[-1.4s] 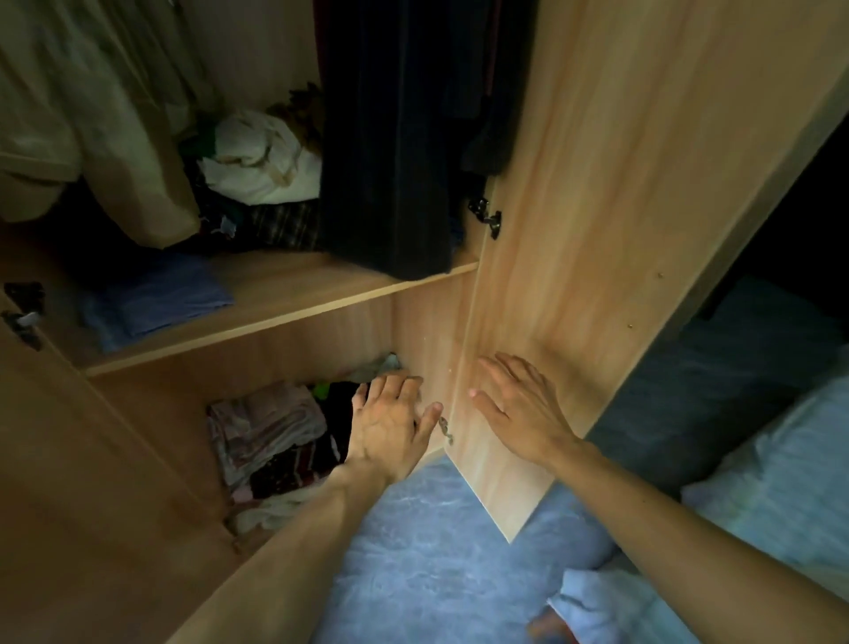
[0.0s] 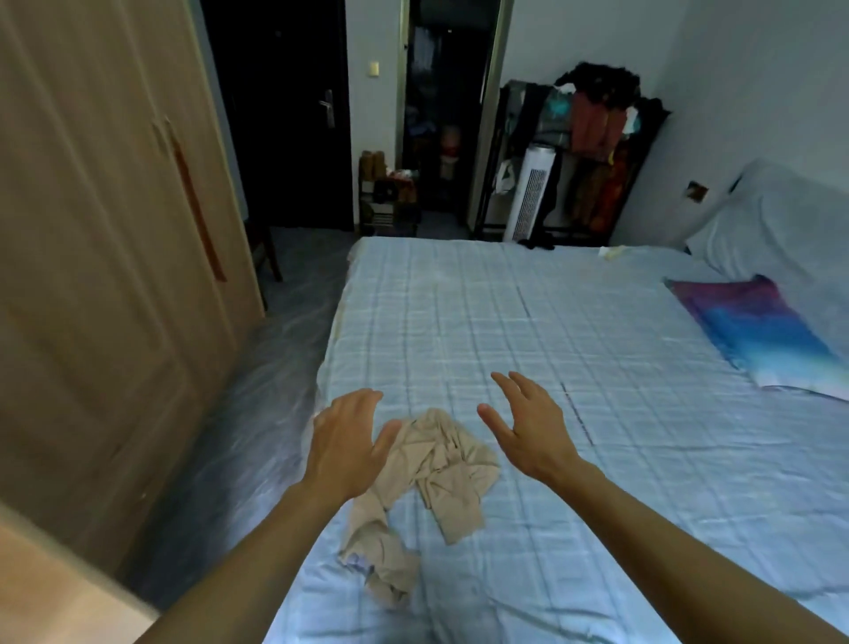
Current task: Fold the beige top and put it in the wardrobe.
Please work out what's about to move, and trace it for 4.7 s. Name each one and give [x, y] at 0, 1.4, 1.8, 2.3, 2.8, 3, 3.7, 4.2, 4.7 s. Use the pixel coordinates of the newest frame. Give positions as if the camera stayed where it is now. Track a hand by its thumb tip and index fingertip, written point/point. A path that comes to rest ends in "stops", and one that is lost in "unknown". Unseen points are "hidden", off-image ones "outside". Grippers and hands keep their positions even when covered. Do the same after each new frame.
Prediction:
beige long-sleeved top: [427, 481] [427, 481] [435, 477] [436, 473] [428, 472] [423, 473] [425, 451] [445, 372] [505, 252]
left hand: [395, 419]/[377, 401] [426, 430]/[418, 428] [433, 431]/[428, 428] [421, 435]/[417, 431] [414, 442]/[402, 443] [399, 451]/[402, 441] [398, 414]/[404, 406] [419, 318]/[413, 323] [460, 169]/[462, 170]
right hand: [482, 404]/[495, 375] [467, 428]/[466, 424] [445, 436]/[449, 424] [472, 436]/[467, 432] [450, 433]/[451, 426] [436, 441]/[422, 412] [449, 417]/[447, 410] [500, 301]/[496, 298] [572, 166]/[567, 163]

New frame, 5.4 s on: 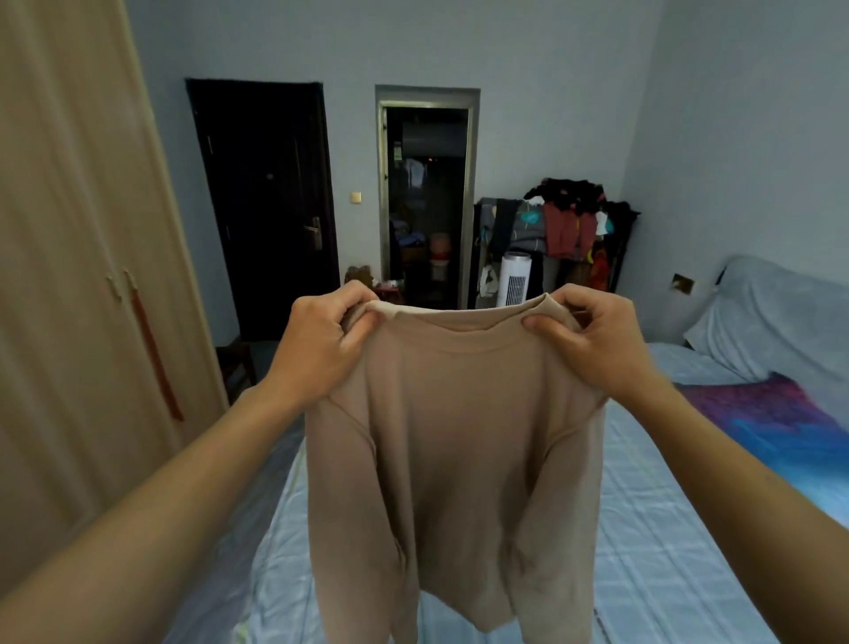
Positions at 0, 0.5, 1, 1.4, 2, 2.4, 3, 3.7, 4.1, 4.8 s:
beige long-sleeved top: [458, 458] [433, 567] [436, 584] [435, 571] [427, 572] [428, 606] outside outside outside outside
left hand: [379, 307]/[380, 313] [367, 409]/[350, 415] [374, 436]/[357, 447] [390, 472]/[382, 473] [395, 479]/[382, 481] [414, 572]/[408, 553] outside outside outside outside
right hand: [528, 318]/[532, 318] [524, 424]/[531, 418] [520, 447]/[525, 444] [477, 464]/[481, 463] [453, 480]/[458, 481] [438, 562]/[443, 538] outside/[451, 641] outside outside outside

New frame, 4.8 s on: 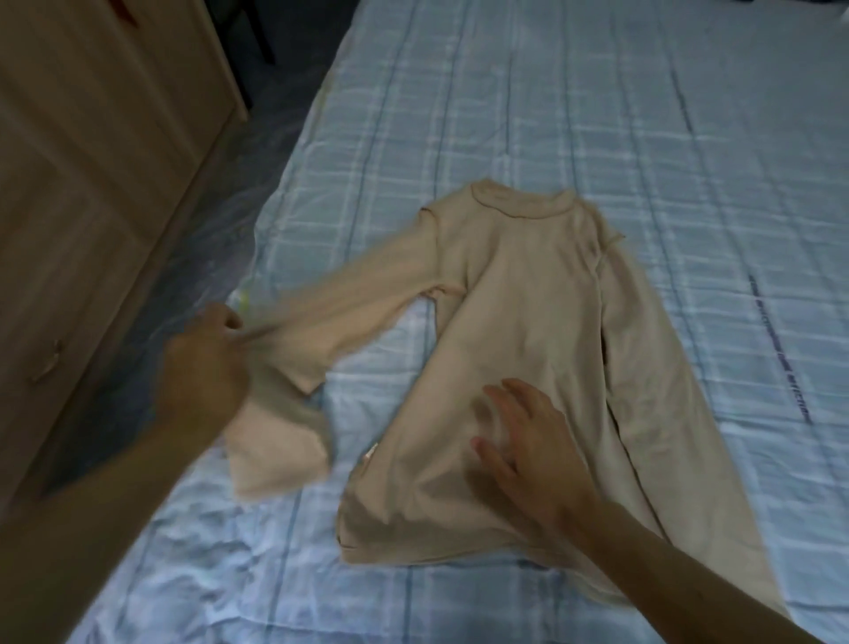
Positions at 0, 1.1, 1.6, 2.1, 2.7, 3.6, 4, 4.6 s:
beige long-sleeved top: [504, 385] [524, 330] [520, 313] [510, 302] [508, 295] [557, 284] [570, 282] [448, 260]
left hand: [225, 355]/[230, 334] [442, 215]/[431, 201] [445, 198]/[421, 203] [443, 184]/[423, 187] [438, 179]/[418, 174] [621, 199]/[630, 203] [606, 192]/[613, 188] [381, 160]/[400, 154]
right hand: [477, 437]/[489, 392] [603, 267]/[612, 244] [614, 233]/[626, 243] [606, 208]/[625, 217] [630, 204]/[647, 214] [679, 300]/[692, 297] [682, 256]/[683, 256] [342, 219]/[356, 186]

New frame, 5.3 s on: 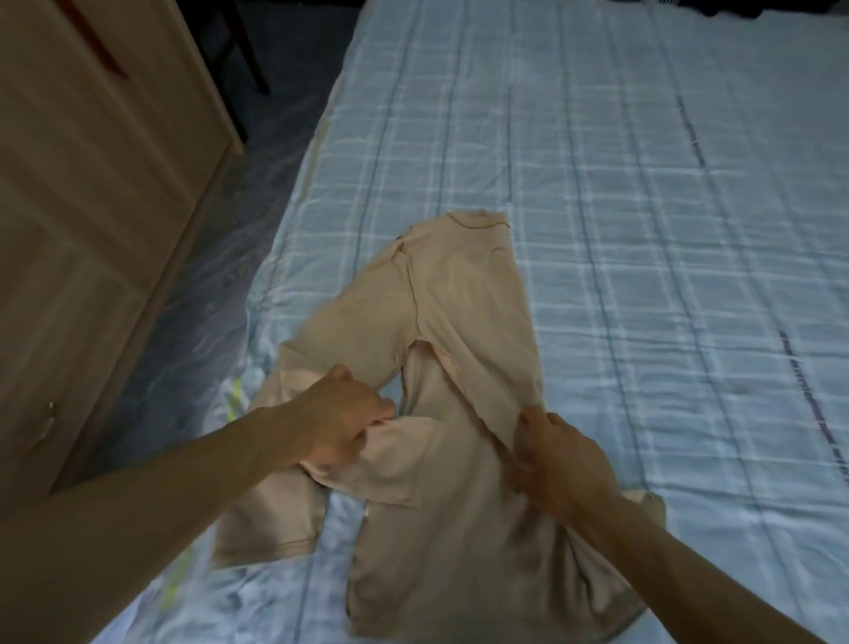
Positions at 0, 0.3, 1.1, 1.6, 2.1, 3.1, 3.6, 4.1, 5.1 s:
beige long-sleeved top: [444, 418] [444, 432] [463, 437] [448, 438] [449, 434] [528, 457] [518, 458] [529, 480] [555, 575]
left hand: [368, 437]/[381, 426] [253, 464]/[246, 463] [457, 525]/[487, 490] [352, 530]/[373, 531] [395, 466]/[385, 450] [460, 418]/[466, 421] [451, 469]/[473, 459] outside outside
right hand: [507, 457]/[525, 432] [529, 494]/[551, 481] [512, 622]/[500, 608] outside/[413, 641] [513, 524]/[530, 539] [658, 572]/[690, 606] [653, 598]/[678, 620] outside outside/[646, 615]

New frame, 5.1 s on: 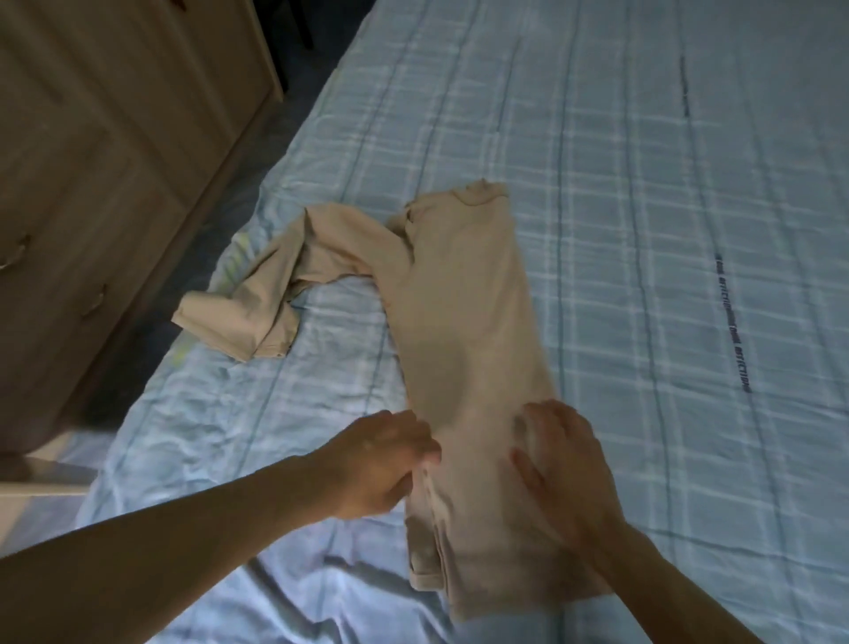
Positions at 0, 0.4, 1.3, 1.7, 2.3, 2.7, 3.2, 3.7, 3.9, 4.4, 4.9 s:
beige long-sleeved top: [458, 372] [451, 343] [408, 329] [423, 338] [409, 346] [426, 390] [525, 463] [508, 451] [507, 434] [483, 403] [486, 365]
left hand: [408, 470]/[433, 466] [254, 355]/[262, 299] [233, 321]/[230, 317] [231, 397]/[252, 359] [234, 361]/[240, 345] [338, 382]/[298, 322] [625, 560]/[608, 513] [532, 576]/[499, 541] [505, 487]/[492, 459] [441, 348]/[445, 301] [436, 312]/[456, 293]
right hand: [514, 446]/[526, 414] [418, 398]/[426, 381] [272, 368]/[265, 365] [272, 412]/[275, 381] [243, 365]/[253, 353] [331, 390]/[339, 412] [613, 574]/[586, 564] [565, 609]/[581, 612] [589, 556]/[601, 542] [521, 373]/[543, 359] [498, 294]/[522, 268]

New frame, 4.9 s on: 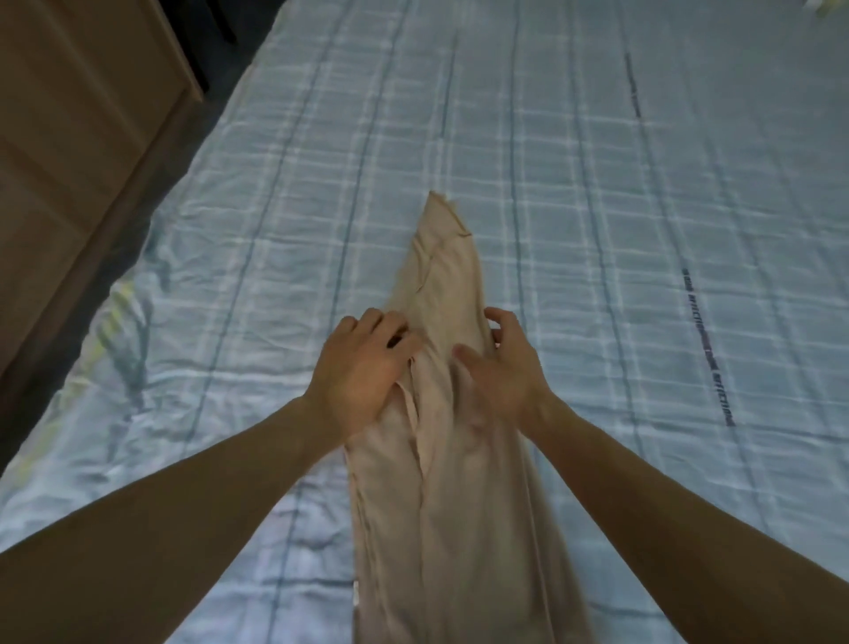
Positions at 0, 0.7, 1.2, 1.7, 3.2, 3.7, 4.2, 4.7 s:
beige long-sleeved top: [448, 432] [421, 395] [424, 388] [439, 398] [472, 598] stops
left hand: [383, 369]/[406, 344] [314, 374]/[331, 341] [394, 282]/[376, 265] [418, 278]/[401, 261] [440, 633]/[440, 549] outside/[456, 532] [436, 524]/[422, 443] [397, 495]/[398, 470]
right hand: [456, 344]/[482, 308] [401, 272]/[415, 228] [406, 274]/[457, 235] [440, 270]/[453, 237] [513, 552]/[535, 524] [545, 548]/[554, 490] [489, 540]/[485, 491] [475, 476]/[452, 444]

